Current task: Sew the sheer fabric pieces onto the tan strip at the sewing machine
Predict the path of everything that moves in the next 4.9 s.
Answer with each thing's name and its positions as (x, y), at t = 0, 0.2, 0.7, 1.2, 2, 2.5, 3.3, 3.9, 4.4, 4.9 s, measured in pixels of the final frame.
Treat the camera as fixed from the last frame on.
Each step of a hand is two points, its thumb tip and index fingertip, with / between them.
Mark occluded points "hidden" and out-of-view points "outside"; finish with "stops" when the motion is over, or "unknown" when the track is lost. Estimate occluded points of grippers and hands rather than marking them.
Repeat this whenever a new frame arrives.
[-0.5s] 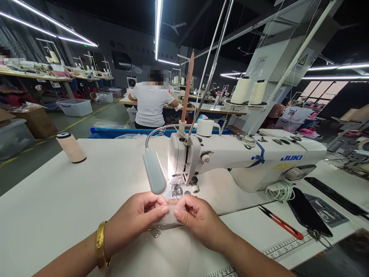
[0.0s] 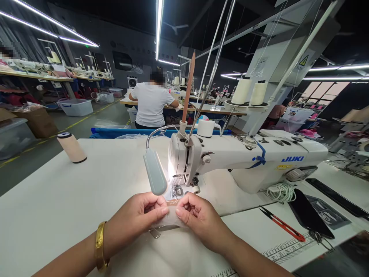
sheer white fabric piece: (171, 229) (171, 230) (169, 240) (165, 225) (168, 223) (169, 218) (169, 216) (171, 211) (172, 209) (172, 205)
left hand: (174, 208)/(160, 219) (174, 210)/(161, 219) (169, 221)/(154, 233) (173, 207)/(162, 206) (164, 204)/(161, 213) (170, 204)/(171, 197) (170, 203)/(172, 198) (166, 206)/(171, 217) (167, 206)/(169, 218) (167, 202)/(172, 211)
right hand: (175, 211)/(181, 215) (176, 208)/(184, 217) (178, 219)/(184, 237) (178, 222)/(191, 230) (187, 217)/(174, 221) (185, 214)/(174, 215) (184, 215)/(176, 218) (183, 213)/(175, 216) (184, 211)/(174, 213) (185, 208)/(175, 209)

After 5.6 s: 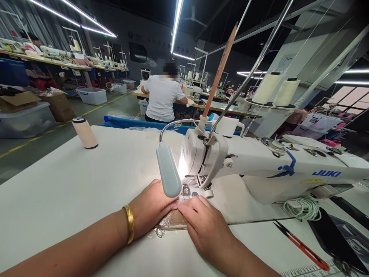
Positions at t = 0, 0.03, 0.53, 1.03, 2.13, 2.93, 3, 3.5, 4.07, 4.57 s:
sheer white fabric piece: (179, 200) (179, 200) (180, 199) (180, 197) (170, 178) hidden hidden hidden hidden hidden
sheer white fabric piece: hidden hidden hidden hidden (227, 193) (198, 220) (195, 223) (176, 232) (173, 230) (168, 239)
left hand: (179, 200)/(176, 205) (179, 200)/(176, 205) (177, 198)/(175, 205) (176, 191)/(176, 197) (164, 186)/(171, 178) (195, 217)/(189, 206) (191, 220)/(184, 209) (166, 224)/(163, 223) (168, 224)/(168, 209) (161, 232)/(163, 237)
right hand: (191, 216)/(176, 209) (191, 216)/(176, 209) (194, 211)/(180, 208) (200, 198)/(201, 213) (235, 200)/(234, 201) (215, 234)/(206, 228) (217, 234)/(208, 228) (197, 231)/(197, 240) (195, 217)/(191, 225) unknown

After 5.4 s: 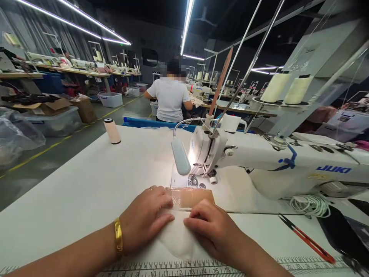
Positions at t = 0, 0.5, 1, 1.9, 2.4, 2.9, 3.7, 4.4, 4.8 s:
sheer white fabric piece: (178, 233) (174, 223) (187, 222) (185, 204) (185, 206) (184, 204) (184, 203) (177, 225) (180, 204)
left hand: (170, 212)/(169, 213) (173, 196)/(171, 206) (186, 207)/(181, 217) (188, 191)/(182, 195) (190, 194)/(180, 197) (188, 188)/(180, 195) (187, 187)/(178, 199) (178, 201)/(161, 213) (187, 189)/(179, 186)
right hand: (197, 225)/(184, 228) (198, 224)/(187, 226) (191, 226)/(182, 201) (189, 196)/(192, 198) (188, 194)/(191, 197) (188, 192)/(190, 196) (191, 188)/(193, 194) (184, 226)/(192, 229) (195, 204)/(200, 209)

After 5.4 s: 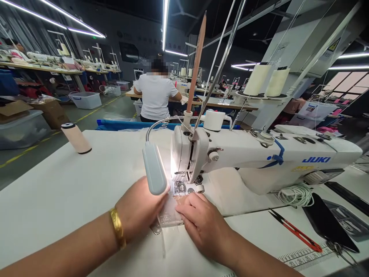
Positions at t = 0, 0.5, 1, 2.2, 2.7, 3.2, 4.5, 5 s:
sheer white fabric piece: (168, 215) (169, 214) (170, 209) (173, 204) (175, 201) (176, 198) hidden hidden
left hand: (167, 189)/(159, 200) (173, 203)/(173, 191) (172, 203)/(172, 194) (171, 204)/(173, 212) (169, 201)/(174, 207) unknown
right hand: (188, 212)/(177, 216) (186, 213)/(175, 212) (185, 214)/(176, 215) (184, 212)/(177, 215) (187, 206)/(177, 206) (188, 205)/(177, 205) (189, 206)/(180, 206) (226, 202)/(222, 189)

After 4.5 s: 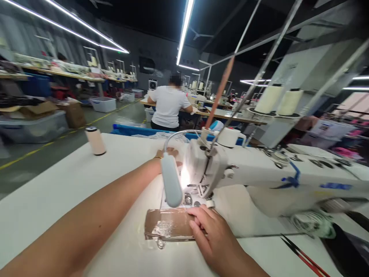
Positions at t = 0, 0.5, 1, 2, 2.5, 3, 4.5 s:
sheer white fabric piece: hidden (226, 202) (203, 254) outside (176, 252) (176, 240) (172, 259)
right hand: (195, 219)/(185, 218) (233, 220)/(229, 205) (220, 245)/(218, 256) outside/(190, 260) (175, 228)/(182, 232) (179, 231)/(184, 229) (181, 247)/(188, 257)

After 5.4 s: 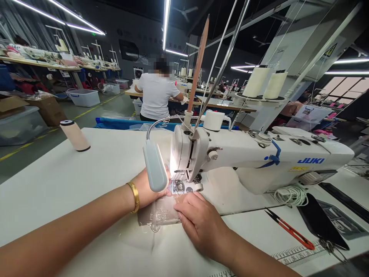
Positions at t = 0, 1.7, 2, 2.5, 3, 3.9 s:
sheer white fabric piece: (163, 215) (169, 209) (172, 204) (173, 199) (174, 196) (175, 193)
left hand: (170, 187)/(163, 189) (168, 197)/(170, 203) (169, 199)/(171, 211) (167, 197)/(171, 208) (167, 197)/(171, 206) (169, 190)/(170, 194)
right hand: (184, 211)/(176, 216) (181, 212)/(174, 214) (181, 210)/(174, 210) (184, 205)/(174, 204) (184, 205)/(174, 206) (190, 199)/(183, 195)

